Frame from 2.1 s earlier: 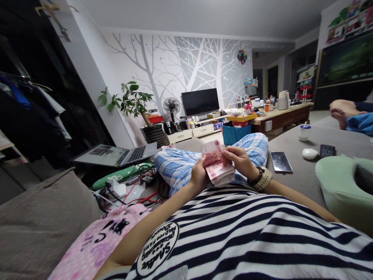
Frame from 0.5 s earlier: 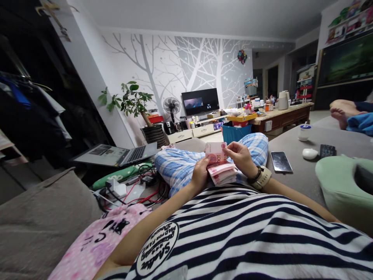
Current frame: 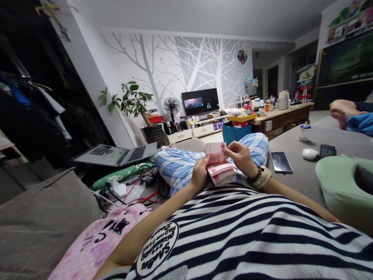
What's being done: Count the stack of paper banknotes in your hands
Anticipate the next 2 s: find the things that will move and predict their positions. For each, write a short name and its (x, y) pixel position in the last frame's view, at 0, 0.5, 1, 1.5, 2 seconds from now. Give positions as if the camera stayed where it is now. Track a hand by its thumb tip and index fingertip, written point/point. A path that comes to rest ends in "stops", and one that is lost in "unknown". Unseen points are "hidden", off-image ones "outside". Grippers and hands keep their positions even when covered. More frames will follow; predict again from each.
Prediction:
stack of pink banknotes: (220, 164) (220, 165) (220, 165) (217, 164) (229, 150)
right hand: (218, 149)/(227, 153) (219, 148)/(227, 149) (218, 148)/(224, 154) (222, 162)/(215, 159) (230, 147)/(226, 145)

